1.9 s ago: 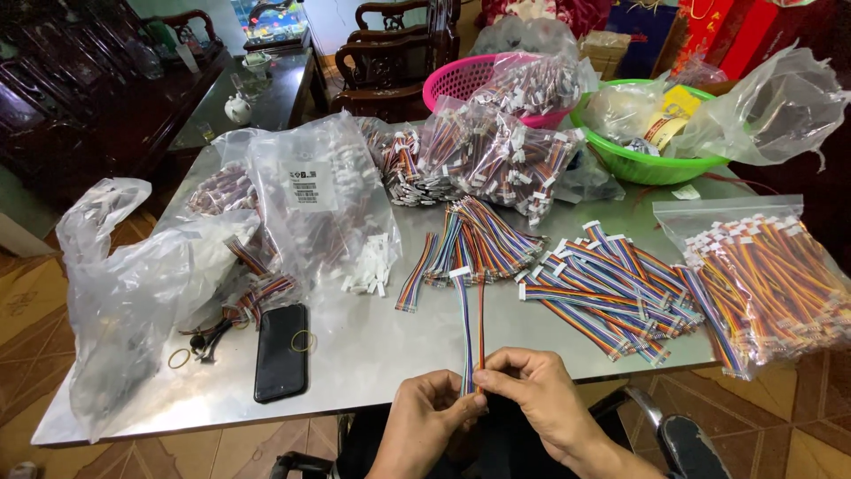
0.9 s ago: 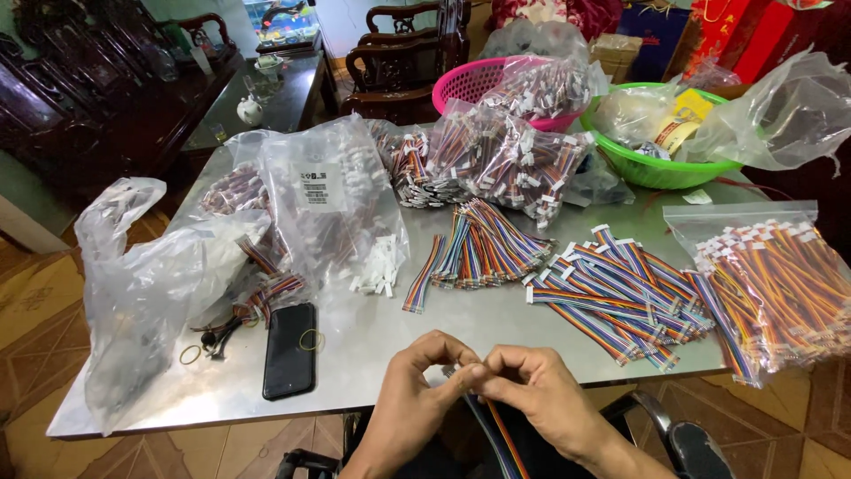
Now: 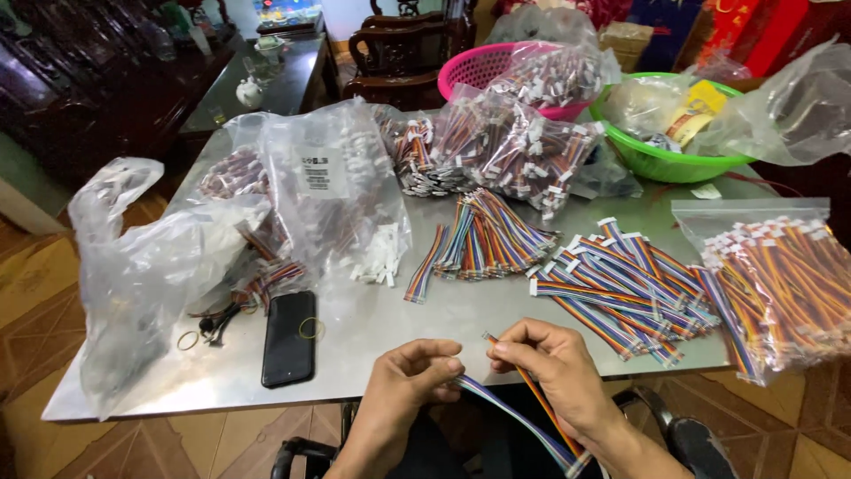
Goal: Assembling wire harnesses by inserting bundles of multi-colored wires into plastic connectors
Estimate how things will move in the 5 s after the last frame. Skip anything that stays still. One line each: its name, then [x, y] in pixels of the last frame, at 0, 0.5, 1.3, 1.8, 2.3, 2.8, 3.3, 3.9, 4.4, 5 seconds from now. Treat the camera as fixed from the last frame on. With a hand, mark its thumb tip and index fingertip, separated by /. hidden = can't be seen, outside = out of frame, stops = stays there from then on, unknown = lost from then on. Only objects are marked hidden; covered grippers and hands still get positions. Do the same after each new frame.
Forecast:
multi-colored wire harness with white connector: [527, 410] [522, 418] [521, 413] [498, 381] [494, 378] [509, 351] [551, 320] [571, 291] [624, 274] [633, 279]
multi-colored ribbon wire bundle: [424, 265] [424, 265] [424, 265] [424, 265] [424, 265] [424, 265] [440, 256] [424, 265] [461, 294] [478, 313]
left hand: [461, 364]/[461, 352] [463, 349]/[468, 342] [478, 364]/[477, 346] [472, 356]/[470, 343] [477, 357]/[474, 346] [474, 342]/[474, 330] [415, 300]/[427, 288] [418, 310]/[406, 293] [463, 347]/[449, 314] [479, 360]/[454, 328]
right hand: [492, 346]/[495, 359] [489, 364]/[491, 373] [493, 359]/[498, 377] [484, 359]/[477, 371] [482, 357]/[487, 374] [496, 355]/[485, 352] [530, 310]/[527, 308] [557, 295]/[550, 291] [565, 272]/[569, 254] [478, 354]/[484, 364]

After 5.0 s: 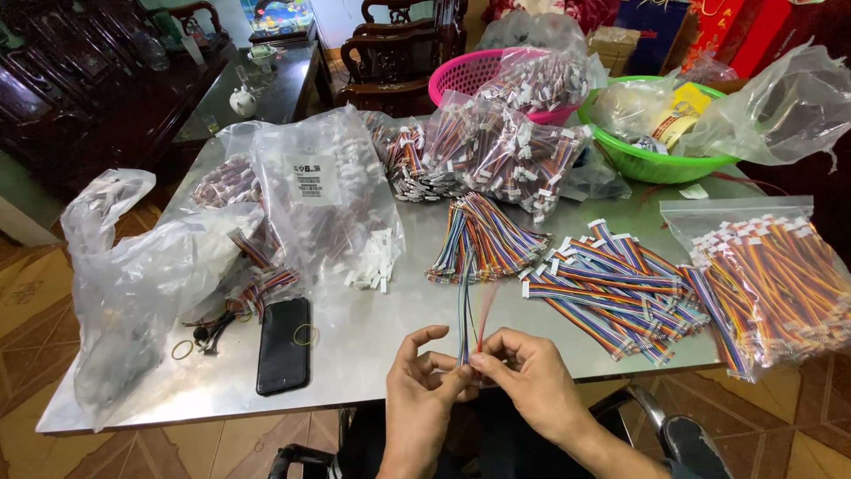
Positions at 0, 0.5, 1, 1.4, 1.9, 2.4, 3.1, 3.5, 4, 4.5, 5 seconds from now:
multi-colored ribbon wire bundle: [469, 317] [470, 322] [491, 325] [500, 363] [512, 400] [502, 427] [505, 430] [479, 369] [519, 378] [499, 343] [489, 354]
small white plastic connector: hidden hidden hidden hidden hidden hidden hidden hidden hidden [422, 319] [457, 345]
left hand: [473, 364]/[447, 332] [473, 371]/[450, 338] [482, 378]/[458, 338] [497, 418]/[473, 373] [479, 386]/[468, 354] [481, 367]/[476, 373] [484, 370]/[475, 372] [471, 348]/[465, 358] [401, 291]/[371, 294] [425, 324]/[420, 309] [452, 345]/[457, 341]
right hand: [472, 358]/[478, 367] [473, 362]/[478, 371] [467, 369]/[474, 382] [479, 351]/[484, 358] [483, 357]/[493, 367] [466, 383]/[474, 400] [472, 384]/[479, 399] [473, 363]/[481, 380] [484, 345]/[488, 357] [486, 342]/[498, 357] [480, 356]/[472, 359]

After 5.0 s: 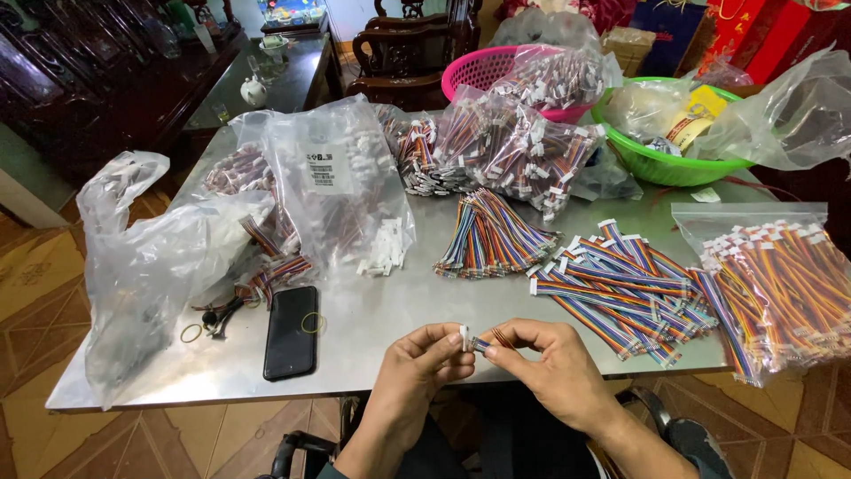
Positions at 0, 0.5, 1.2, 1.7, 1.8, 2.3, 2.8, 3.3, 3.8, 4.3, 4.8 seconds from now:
multi-colored ribbon wire bundle: [497, 346] [491, 351] [502, 361] [496, 357] [497, 355] [498, 354] [497, 355] [498, 353] [513, 396] [508, 399] [511, 408]
left hand: [459, 337]/[463, 334] [461, 339]/[468, 333] [468, 357]/[475, 339] [469, 353]/[473, 340] [470, 351]/[472, 338] [472, 348]/[474, 337] [474, 351]/[479, 339] [471, 347]/[476, 332] [462, 349]/[461, 335] [462, 358]/[465, 336] [468, 363]/[471, 344]
right hand: [487, 349]/[478, 352] [481, 356]/[484, 367] [489, 364]/[487, 376] [484, 351]/[499, 371] [480, 354]/[478, 365] [485, 347]/[488, 364] [483, 352]/[483, 371] [480, 353]/[490, 366] [466, 359]/[474, 360] [470, 361]/[476, 370] [472, 365]/[475, 376]

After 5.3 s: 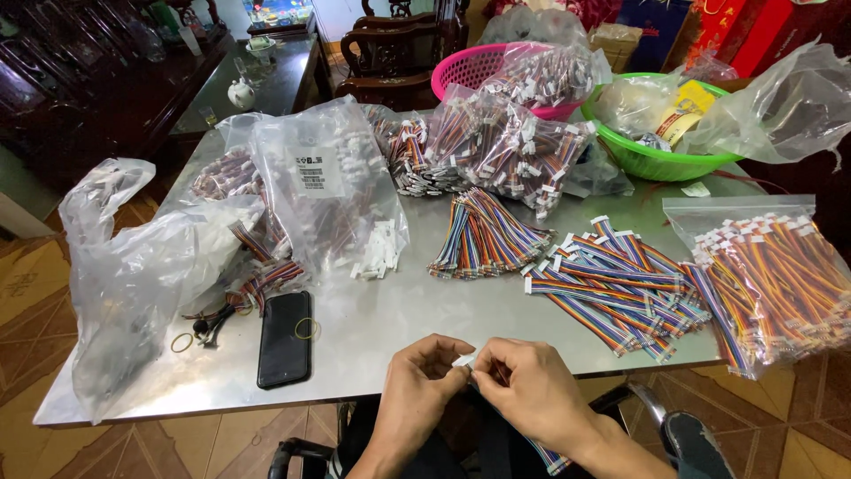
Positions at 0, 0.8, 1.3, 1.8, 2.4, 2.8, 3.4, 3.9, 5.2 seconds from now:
multi-colored ribbon wire bundle: [521, 426] [516, 425] [498, 363] [491, 366] [491, 364] [489, 362] [487, 377] [489, 381] [510, 396]
small white plastic connector: [463, 361] [461, 359] [464, 346] [466, 346] [463, 344] [466, 347] [465, 346] [466, 347] [471, 331]
left hand: [463, 374]/[473, 357] [462, 373]/[472, 354] [460, 354]/[466, 339] [463, 354]/[466, 340] [458, 352]/[464, 336] [463, 346]/[467, 358] [459, 342]/[460, 367] [459, 343]/[455, 372] [458, 343]/[462, 353]
right hand: [480, 374]/[484, 381] [477, 373]/[484, 386] [470, 360]/[475, 367] [475, 353]/[484, 369] [472, 359]/[480, 372] [469, 361]/[478, 375] [467, 354]/[469, 371] [465, 356]/[474, 376] [472, 345]/[474, 363]

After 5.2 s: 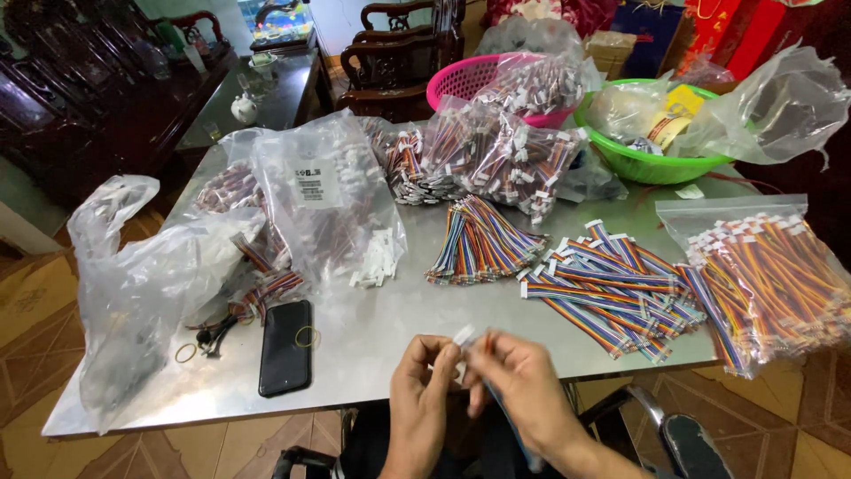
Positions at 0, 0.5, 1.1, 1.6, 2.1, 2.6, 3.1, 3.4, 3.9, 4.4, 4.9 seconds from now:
multi-colored ribbon wire bundle: [503, 399] [470, 334] [472, 331] [484, 340] [499, 377] [491, 426] [513, 424] [533, 420] [536, 429] [521, 420] [517, 418]
small white plastic connector: [464, 335] [446, 268] [465, 259] [487, 272] [494, 310] [432, 374] [471, 383] [458, 404] [448, 404] [456, 363] [465, 359]
left hand: [451, 348]/[456, 358] [488, 389]/[473, 405] [486, 390]/[482, 404] [492, 404]/[480, 419] [516, 439]/[501, 453] [476, 363]/[469, 371] [475, 359]/[468, 368] [467, 388]/[470, 378] [464, 376]/[459, 385] [453, 364]/[455, 357] [461, 359]/[464, 350]
right hand: [465, 350]/[467, 367] [477, 380]/[482, 386] [478, 376]/[486, 385] [481, 373]/[487, 379] [500, 333]/[500, 338] [466, 376]/[487, 391] [477, 366]/[483, 383] [489, 353]/[492, 364] [501, 340]/[498, 350] [492, 351]/[489, 359] [484, 365]/[484, 376]

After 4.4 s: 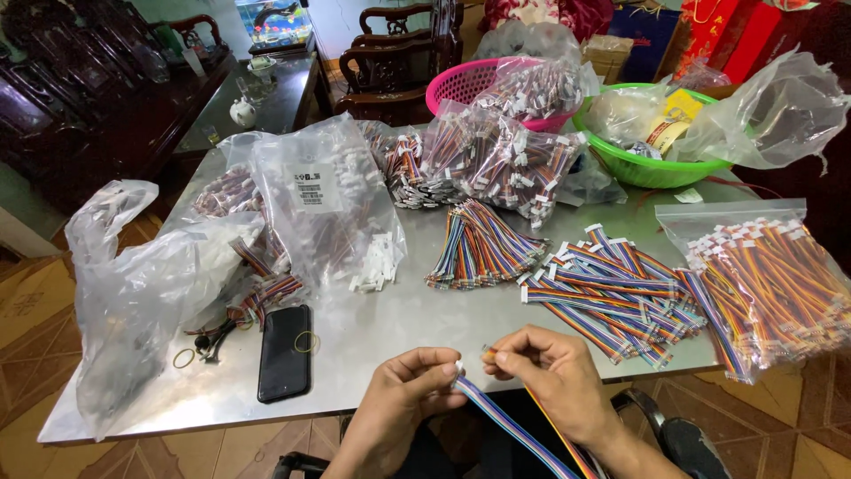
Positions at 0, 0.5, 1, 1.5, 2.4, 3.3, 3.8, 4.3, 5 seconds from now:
multi-colored ribbon wire bundle: [524, 426] [520, 424] [516, 425] [509, 416] [516, 423] [535, 385] [548, 369] [587, 316] hidden
small white plastic connector: [459, 369] [468, 364] [471, 364] [467, 361] [469, 362] [478, 332] [504, 308] [539, 265] hidden
multi-colored ribbon wire bundle: hidden hidden hidden hidden hidden hidden hidden [434, 256] [427, 279]
left hand: [456, 369]/[458, 361] [464, 364]/[467, 354] [474, 374]/[472, 363] [470, 371]/[466, 361] [474, 370]/[470, 361] [471, 330]/[467, 327] [424, 262]/[433, 247] [424, 276]/[425, 254] [445, 327]/[424, 296]
right hand: [495, 356]/[492, 364] [487, 370]/[487, 382] [488, 368]/[493, 383] [481, 371]/[479, 385] [477, 367]/[481, 388] [507, 364]/[515, 372] [525, 340]/[533, 353] [565, 293]/[570, 303] [483, 299]/[475, 261]

